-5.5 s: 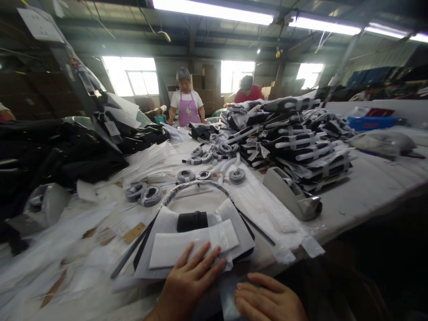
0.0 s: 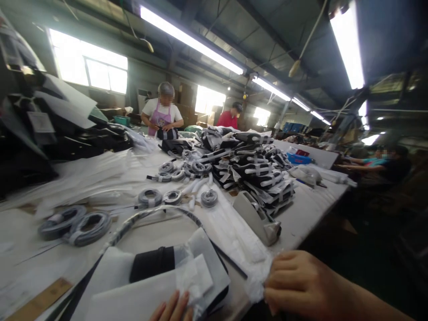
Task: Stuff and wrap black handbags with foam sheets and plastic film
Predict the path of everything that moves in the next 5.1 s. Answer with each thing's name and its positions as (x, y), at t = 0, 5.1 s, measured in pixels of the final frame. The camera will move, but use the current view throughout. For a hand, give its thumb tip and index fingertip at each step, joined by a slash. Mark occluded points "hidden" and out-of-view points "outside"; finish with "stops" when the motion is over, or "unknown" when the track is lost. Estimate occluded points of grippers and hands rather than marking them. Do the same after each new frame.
right hand: (271, 300)/(274, 306) (205, 284)/(186, 278)

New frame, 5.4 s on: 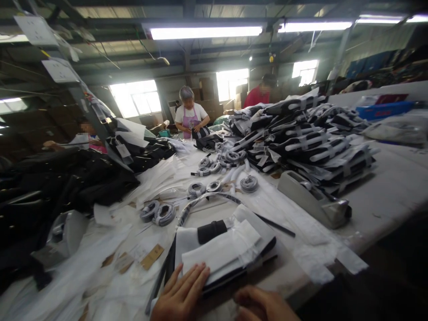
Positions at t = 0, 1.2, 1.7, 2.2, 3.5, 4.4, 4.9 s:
black handbag with white foam sheets: (215, 250) hidden hidden (213, 233) hidden hidden hidden
clear plastic film strip: (245, 240) hidden hidden (237, 212) hidden hidden hidden
clear plastic film strip: hidden hidden (288, 262) hidden (203, 225) (195, 217) (215, 280)

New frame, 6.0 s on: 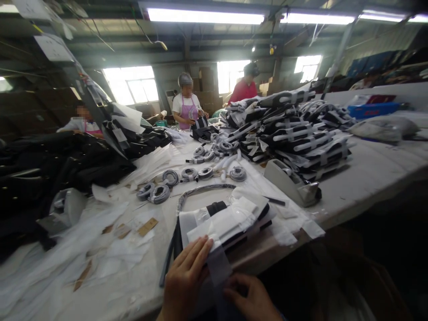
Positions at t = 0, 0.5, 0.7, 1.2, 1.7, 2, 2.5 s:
clear plastic film strip: (215, 259) (212, 247) (214, 247) (206, 230) stops
left hand: (205, 261)/(211, 241) (199, 257)/(211, 241) (202, 257)/(213, 241) (209, 259)/(210, 239) (203, 248)/(209, 237) (204, 251)/(213, 241) (207, 259)/(215, 248)
right hand: (224, 291)/(223, 289) (233, 303)/(233, 306) (240, 270)/(232, 262) (213, 248)/(209, 242) (213, 242)/(209, 239) (214, 243)/(214, 245) (242, 278)/(226, 275)

